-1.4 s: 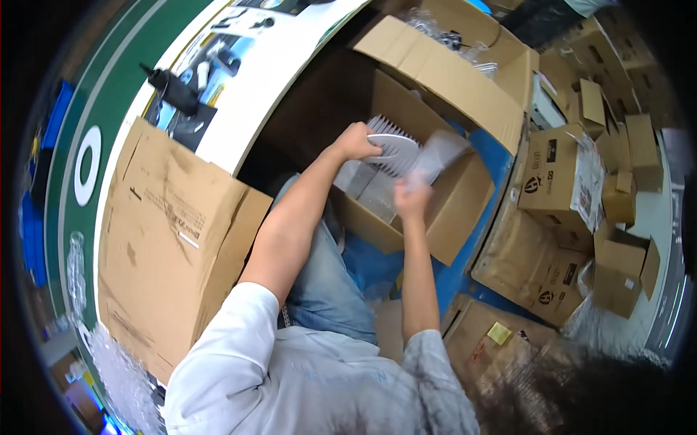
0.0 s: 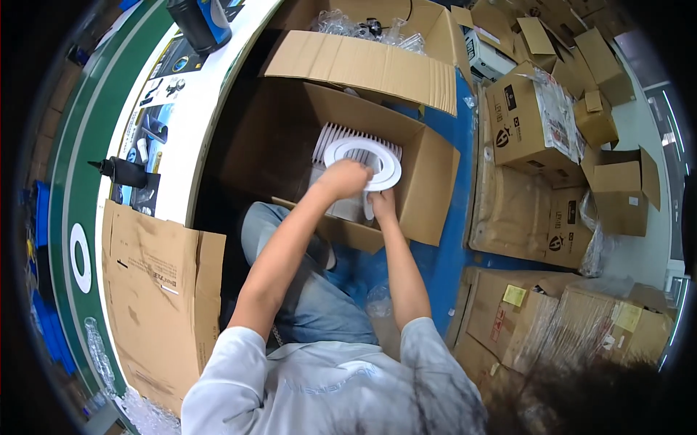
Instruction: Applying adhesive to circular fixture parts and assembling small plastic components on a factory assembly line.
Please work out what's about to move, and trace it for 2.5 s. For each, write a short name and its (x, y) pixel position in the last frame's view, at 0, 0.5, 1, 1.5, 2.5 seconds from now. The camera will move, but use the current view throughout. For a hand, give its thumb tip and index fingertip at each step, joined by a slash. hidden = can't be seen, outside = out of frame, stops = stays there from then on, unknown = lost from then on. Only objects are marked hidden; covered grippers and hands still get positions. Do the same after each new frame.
white plastic ring: (363, 164) (391, 154) (413, 185) (301, 205) (122, 267)
white plastic ring: (368, 202) (385, 196) hidden hidden hidden
left hand: (374, 177)/(375, 174) (379, 170)/(380, 164) (381, 152)/(399, 166) (293, 125)/(296, 106) (203, 197)/(189, 197)
right hand: (379, 189)/(374, 189) (385, 193)/(379, 191) (441, 198)/(426, 182) (394, 211)/(359, 170) (378, 209)/(380, 202)

